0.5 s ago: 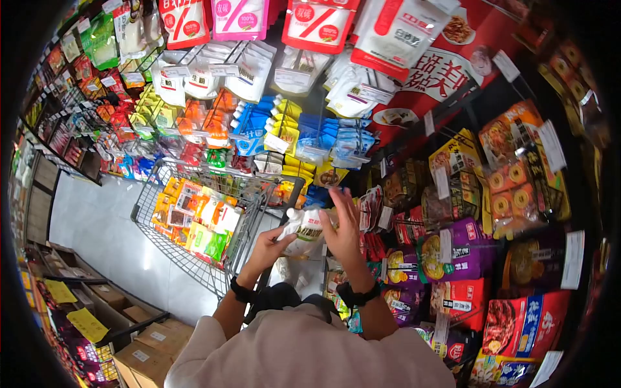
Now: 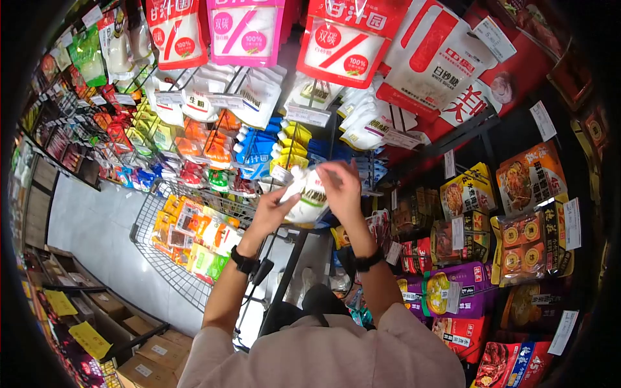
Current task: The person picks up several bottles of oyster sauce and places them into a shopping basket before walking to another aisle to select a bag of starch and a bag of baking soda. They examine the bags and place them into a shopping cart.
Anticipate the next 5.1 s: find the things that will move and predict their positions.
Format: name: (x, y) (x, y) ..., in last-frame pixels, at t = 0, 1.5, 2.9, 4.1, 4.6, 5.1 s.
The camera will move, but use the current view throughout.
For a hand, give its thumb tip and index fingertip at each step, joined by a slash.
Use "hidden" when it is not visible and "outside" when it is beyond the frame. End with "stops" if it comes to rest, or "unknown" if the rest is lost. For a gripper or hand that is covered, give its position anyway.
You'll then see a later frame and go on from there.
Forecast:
white spouted pouch with green stripe: (309, 198) (310, 128) hidden hidden hidden hidden
wire shopping cart: (209, 248) (209, 248) (209, 248) (219, 260) (220, 256) (221, 256)
left hand: (297, 197)/(300, 190) (298, 116)/(300, 115) (311, 297)/(309, 284) (280, 313)/(296, 306) stops
right hand: (319, 172)/(322, 171) (327, 138)/(334, 124) (329, 254)/(327, 251) (401, 263)/(392, 262) (393, 248)/(384, 249) (392, 257)/(381, 256)

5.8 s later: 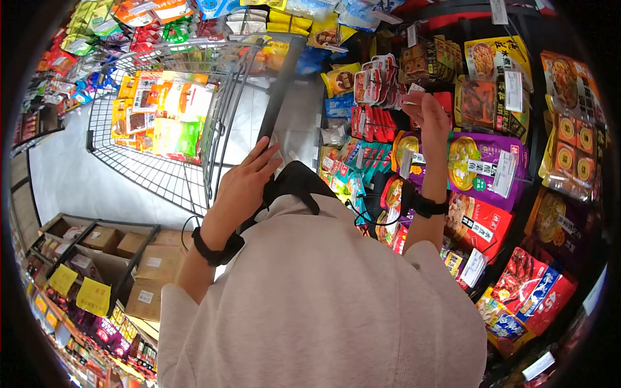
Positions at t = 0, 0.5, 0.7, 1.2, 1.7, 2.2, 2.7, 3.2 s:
wire shopping cart: (186, 124) (197, 97) (201, 103) (189, 164) (168, 179) (138, 156) (152, 124) (122, 122)
left hand: (262, 178)/(280, 162) (262, 168)/(284, 152) (268, 163)/(288, 150) (263, 198)/(265, 176) (254, 235)/(251, 211) (172, 237)/(173, 222) (75, 217)/(77, 208) (76, 207)/(80, 201)
right hand: (429, 96)/(412, 93) (394, 91)/(381, 92) (393, 102)/(379, 102) (360, 153)/(348, 142) (264, 217)/(262, 197) (234, 195)/(252, 170) (228, 157)/(261, 139) (113, 110)/(118, 109)

